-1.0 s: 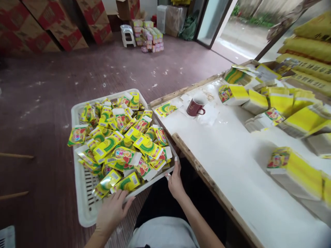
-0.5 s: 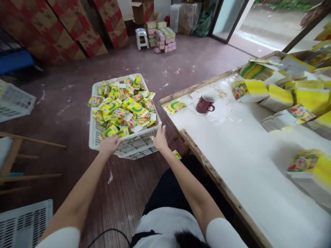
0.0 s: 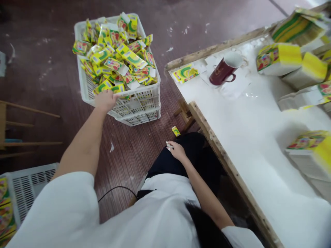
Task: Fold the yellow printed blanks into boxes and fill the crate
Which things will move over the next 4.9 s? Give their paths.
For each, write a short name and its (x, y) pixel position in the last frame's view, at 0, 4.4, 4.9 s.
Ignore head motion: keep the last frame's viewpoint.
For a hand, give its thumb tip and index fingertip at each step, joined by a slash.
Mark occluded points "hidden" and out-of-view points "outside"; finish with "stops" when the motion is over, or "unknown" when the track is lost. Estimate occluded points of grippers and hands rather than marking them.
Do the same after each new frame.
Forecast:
white plastic crate of yellow boxes: (117, 63) hidden (128, 66)
small yellow printed box: (176, 131) hidden (164, 134)

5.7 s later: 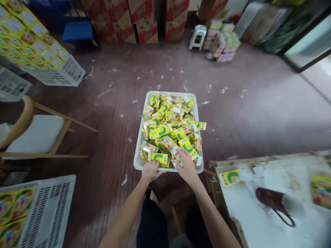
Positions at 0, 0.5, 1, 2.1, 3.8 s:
left hand: (163, 170)/(158, 167) (124, 188)/(128, 185) unknown
right hand: (174, 161)/(173, 150) (197, 184)/(198, 173) (202, 139)/(209, 135) (181, 138)/(189, 139) (147, 124)/(148, 128)

